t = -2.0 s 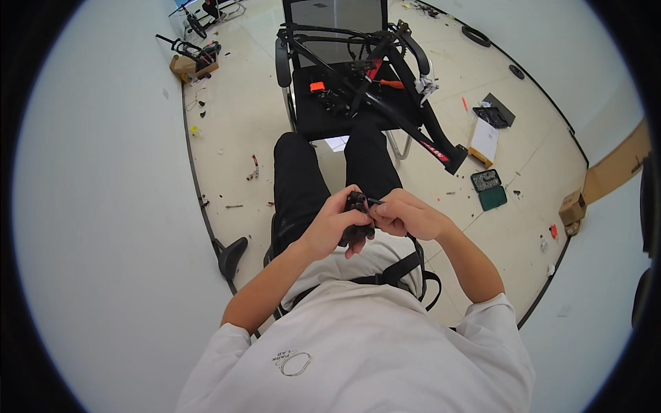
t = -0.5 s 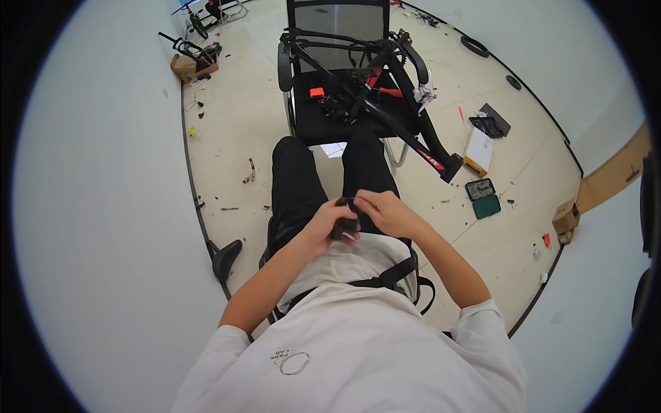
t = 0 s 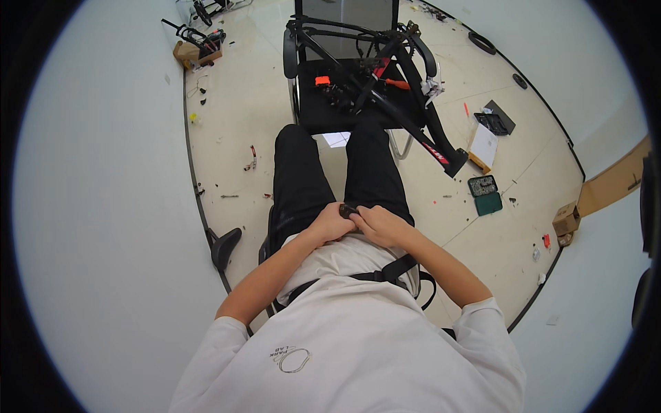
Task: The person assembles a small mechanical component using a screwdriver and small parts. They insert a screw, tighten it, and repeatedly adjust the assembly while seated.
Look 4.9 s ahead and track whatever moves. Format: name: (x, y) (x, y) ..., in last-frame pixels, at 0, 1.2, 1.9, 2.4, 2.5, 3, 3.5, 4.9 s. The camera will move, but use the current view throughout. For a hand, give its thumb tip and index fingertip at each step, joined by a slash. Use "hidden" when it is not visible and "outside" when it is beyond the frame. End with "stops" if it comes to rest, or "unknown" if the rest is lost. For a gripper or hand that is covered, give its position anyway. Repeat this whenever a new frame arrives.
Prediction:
black brake caliper: (347, 213) (347, 280) (336, 309) (349, 252) (350, 223) hidden hidden (334, 225)
black hex key: hidden (366, 287) hidden hidden hidden hidden hidden (345, 232)
left hand: (356, 225)/(353, 224) (351, 299)/(360, 271) (363, 303)/(336, 323) (357, 271)/(341, 246) (351, 242)/(342, 221) (332, 222)/(327, 217) (334, 228)/(329, 224) (339, 244)/(337, 224)
right hand: (354, 219)/(363, 223) (382, 291)/(370, 277) (386, 285)/(391, 281) (367, 253)/(383, 235) (360, 228)/(378, 212) (344, 227)/(355, 230) (348, 232)/(354, 235) (349, 248)/(365, 234)

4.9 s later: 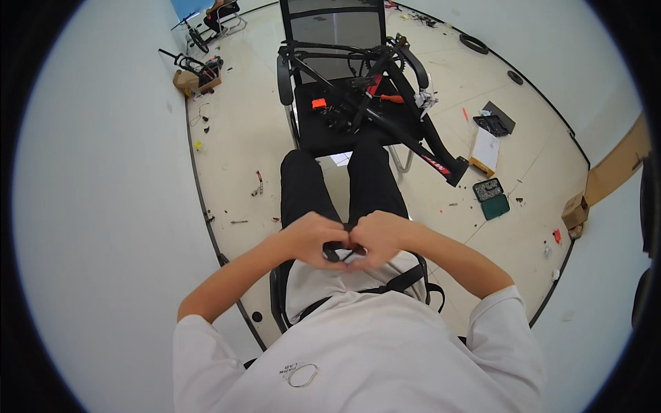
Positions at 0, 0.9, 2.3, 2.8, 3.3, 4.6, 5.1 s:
black brake caliper: (337, 248) (334, 204) (343, 127) stops
black brake caliper: (333, 118) (333, 118) (328, 106) (325, 107) (370, 210) (363, 225) (353, 216)
black hex key: (349, 253) hidden hidden (387, 197) (397, 195) (375, 203) (364, 198)
left hand: (344, 265)/(340, 247) (317, 192)/(341, 192) (335, 127)/(323, 130) (321, 126)/(329, 133) (345, 164)/(367, 168) (351, 200)/(363, 195) (358, 215)/(353, 202)
right hand: (354, 268)/(369, 254) (391, 184)/(399, 201) (383, 200)/(393, 208) (389, 191)/(390, 205) (403, 194)/(396, 209) (372, 209)/(371, 210) (361, 204)/(368, 206)

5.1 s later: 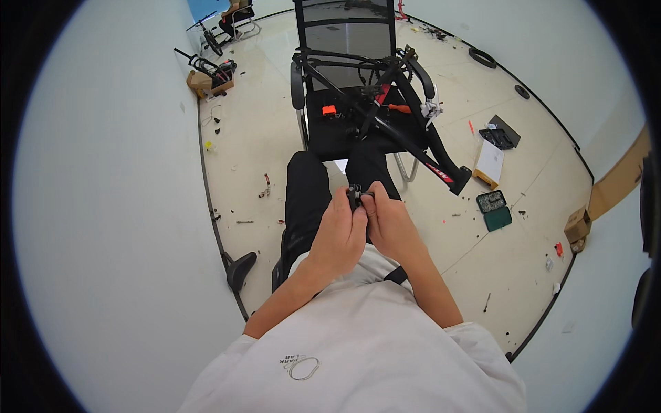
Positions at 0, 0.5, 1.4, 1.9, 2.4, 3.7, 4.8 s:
black brake caliper: (355, 202) (350, 210) (357, 230) (367, 235) (370, 231) (353, 219) (334, 212)
black hex key: (367, 194) (360, 196) (385, 202) (389, 192) hidden (350, 238) (356, 202)
left hand: (360, 209)/(357, 197) (348, 196)/(354, 189) (359, 187)/(361, 227) (375, 197)/(373, 228) (372, 200)/(370, 224) (355, 183)/(355, 209) (337, 173)/(339, 197)
right hand: (364, 199)/(370, 202) (366, 200)/(369, 203) (387, 184)/(403, 191) (382, 134)/(391, 143) (290, 273)/(312, 267) (320, 294)/(327, 283) (357, 238)/(362, 224)

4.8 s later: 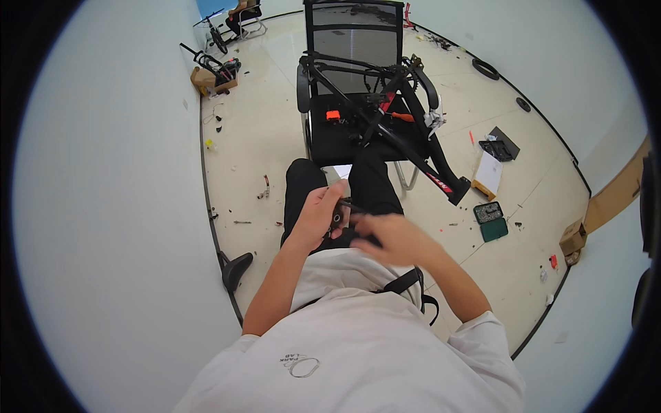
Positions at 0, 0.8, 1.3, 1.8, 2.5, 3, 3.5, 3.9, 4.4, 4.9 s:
black brake caliper: (337, 218) (348, 226) (339, 221) (335, 219) (347, 224) (344, 223) (339, 220) (342, 239) (354, 246) (338, 225)
black hex key: (358, 209) (372, 179) (370, 186) (361, 200) (368, 185) (367, 190) (365, 206) (338, 264) hidden hidden
left hand: (341, 180)/(342, 204) (358, 193)/(355, 217) (347, 186)/(347, 210) (339, 183)/(342, 206) (352, 192)/(356, 215) (350, 189)/(353, 217) (347, 188)/(352, 214) (350, 198)/(360, 209) (367, 207)/(374, 221) (344, 192)/(354, 201)
right hand: (358, 245)/(363, 231) (378, 194)/(374, 168) (382, 202)/(381, 176) (376, 225)/(374, 204) (376, 197)/(377, 176) (375, 206)/(378, 191) (372, 234)/(377, 218) (340, 274)/(343, 252) (342, 219)/(338, 200) (341, 257)/(347, 247)

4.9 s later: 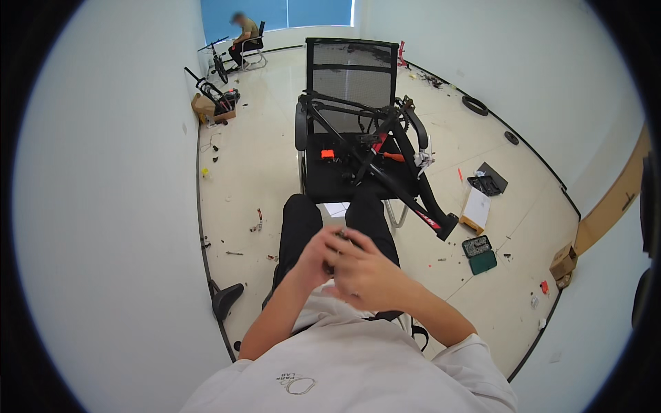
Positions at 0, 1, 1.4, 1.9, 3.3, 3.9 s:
black brake caliper: (333, 258) (348, 270) (331, 245) (332, 244) (347, 259) (349, 258)
black hex key: hidden hidden (358, 246) (340, 263) hidden hidden
left hand: (339, 228)/(348, 236) (352, 238)/(362, 251) (327, 214)/(342, 224) (325, 214)/(338, 228) (346, 235)/(357, 241) (349, 233)/(359, 239)
right hand: (335, 287)/(341, 278) (340, 251)/(327, 216) (355, 285)/(347, 280) (345, 286)/(343, 276) (355, 232)/(350, 220) (364, 245)/(352, 225)

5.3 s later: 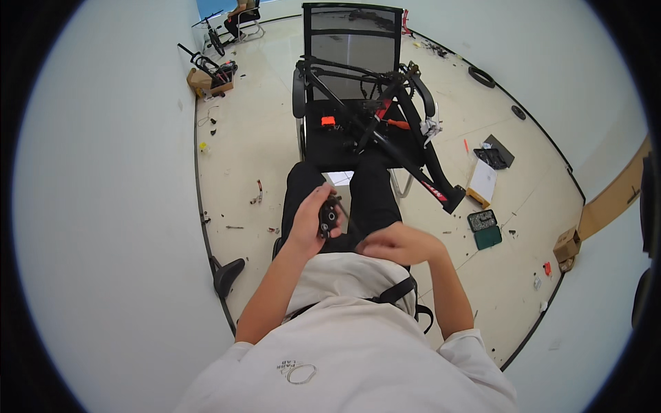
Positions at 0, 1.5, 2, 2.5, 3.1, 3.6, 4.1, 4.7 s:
black brake caliper: (328, 216) (337, 219) (341, 226) (337, 225) (339, 226) (343, 220) (344, 227) (324, 212)
black hex key: (349, 220) (358, 212) (353, 215) (348, 218) (350, 217) (351, 218) (349, 219) (363, 216)
left hand: (326, 187)/(337, 196) (341, 193)/(345, 200) (341, 196)/(348, 207) (333, 192)/(346, 209) (331, 190)/(349, 211) (334, 189)/(346, 212) (339, 196)/(347, 215) (310, 183)/(325, 205)
right hand: (369, 249)/(363, 246) (372, 228)/(365, 227) (360, 211)/(355, 198) (349, 228)/(354, 242) (347, 223)/(347, 234) (347, 226)/(347, 234) (343, 229)/(346, 231) (369, 215)/(367, 225)

